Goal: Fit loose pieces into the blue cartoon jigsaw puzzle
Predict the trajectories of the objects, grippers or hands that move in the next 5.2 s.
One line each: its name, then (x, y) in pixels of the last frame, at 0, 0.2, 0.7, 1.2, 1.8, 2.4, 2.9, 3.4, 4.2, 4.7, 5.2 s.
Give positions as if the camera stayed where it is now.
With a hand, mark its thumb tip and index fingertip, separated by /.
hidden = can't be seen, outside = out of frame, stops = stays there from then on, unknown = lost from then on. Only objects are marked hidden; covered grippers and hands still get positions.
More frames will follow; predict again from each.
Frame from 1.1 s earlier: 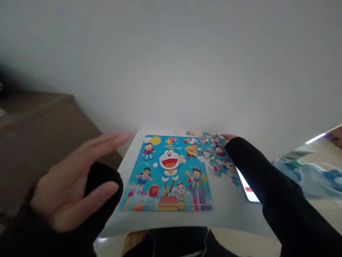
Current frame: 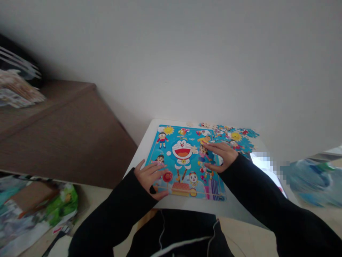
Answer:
puzzle section with girl in pink: (204, 152) (171, 155) (163, 161) (211, 164) stops
puzzle section with sun and boy in red: (235, 141) (235, 141) (235, 141) (235, 141) (236, 139) (231, 119) (167, 136) (166, 135) (164, 135) (165, 135) (167, 134)
left hand: (165, 191)/(166, 171) (156, 185)/(155, 170) (153, 178)/(153, 166) (161, 158)/(161, 149) (160, 149)/(159, 142) (158, 145)/(157, 138) (160, 140)/(158, 130) (165, 140)/(163, 130) (163, 138)/(162, 130) (164, 137)/(162, 129) (169, 139)/(169, 131)
right hand: (205, 162)/(203, 146) (174, 166)/(173, 149) (168, 167)/(168, 155) (229, 146)/(228, 140) (240, 133)/(241, 132) (239, 113)/(241, 112) (174, 131)/(174, 129) (171, 134)/(172, 130) (165, 139)/(164, 130) (175, 135)/(175, 137) (174, 134)/(173, 136)

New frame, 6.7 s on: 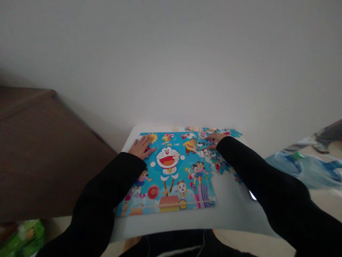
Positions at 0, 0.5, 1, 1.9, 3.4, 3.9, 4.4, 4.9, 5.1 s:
puzzle piece with small white cat face: (207, 153) (207, 153) (207, 153) (207, 153) (192, 178) (186, 182) (184, 189) stops
left hand: (154, 148)/(152, 137) (152, 148)/(150, 137) (151, 146)/(149, 136) (151, 146)/(149, 137) (143, 171)/(143, 151) (172, 232)/(173, 208) (182, 201)/(184, 194) (181, 201)/(183, 197) (181, 200)/(183, 196)
right hand: (209, 148)/(205, 138) (233, 149)/(230, 144) unknown

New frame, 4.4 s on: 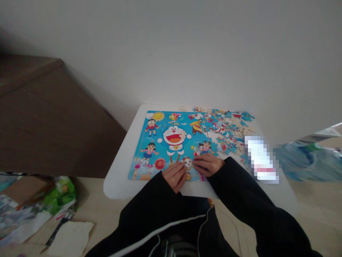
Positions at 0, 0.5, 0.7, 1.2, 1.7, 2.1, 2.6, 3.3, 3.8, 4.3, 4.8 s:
right hand: (195, 165)/(192, 163) (195, 165)/(192, 163) (194, 165)/(192, 163) (194, 165)/(191, 162) (194, 165)/(191, 162) (205, 162)/(201, 158) (251, 148)/(251, 143) (230, 127)/(229, 123) (210, 129)/(208, 121) (211, 140)/(208, 134) (219, 127)/(218, 124)

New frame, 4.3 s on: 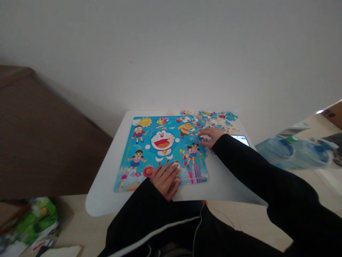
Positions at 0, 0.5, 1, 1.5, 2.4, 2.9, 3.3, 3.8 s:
puzzle section with boy in orange: hidden hidden hidden (201, 122) (188, 128) (186, 130) (183, 129) (183, 130)
left hand: (177, 179)/(179, 170) (176, 180)/(179, 170) (175, 179)/(179, 170) (176, 179)/(179, 170) (176, 181)/(179, 171) (175, 185)/(178, 171) (174, 139)/(175, 128) (180, 129)/(180, 122)
right hand: (200, 142)/(196, 136) (206, 128)/(205, 126) (205, 117)/(204, 113) (200, 126)/(197, 114) (183, 129)/(185, 122) (187, 137)/(182, 130) (183, 127)/(180, 121) (185, 126)/(181, 120)

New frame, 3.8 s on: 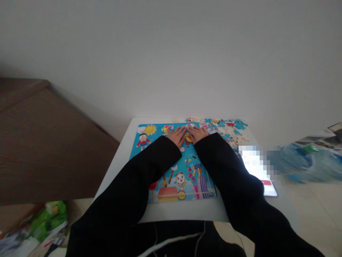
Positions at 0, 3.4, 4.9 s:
blue puzzle section with yellow propeller: (240, 126) (238, 126) (161, 202)
left hand: (185, 137)/(186, 129) (185, 137)/(186, 129) (168, 191)/(168, 188)
right hand: (190, 134)/(186, 128) (239, 127)/(238, 124) (170, 195)/(173, 196)

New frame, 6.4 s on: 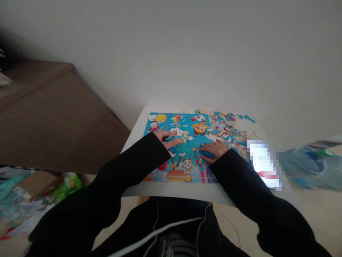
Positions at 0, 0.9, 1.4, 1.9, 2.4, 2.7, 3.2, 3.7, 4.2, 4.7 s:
blue puzzle section with yellow propeller: (179, 141) (191, 147) (193, 152) stops
left hand: (180, 140)/(176, 140) (192, 155)/(193, 147) (194, 162)/(194, 151) (190, 155)/(189, 149) (190, 161)/(189, 153) stops
right hand: (202, 155)/(199, 150) (207, 153)/(205, 148) (202, 156)/(199, 151) (200, 161)/(199, 158) (199, 159)/(197, 155) (199, 160)/(196, 155) (212, 150)/(210, 143) (210, 155)/(210, 143) stops

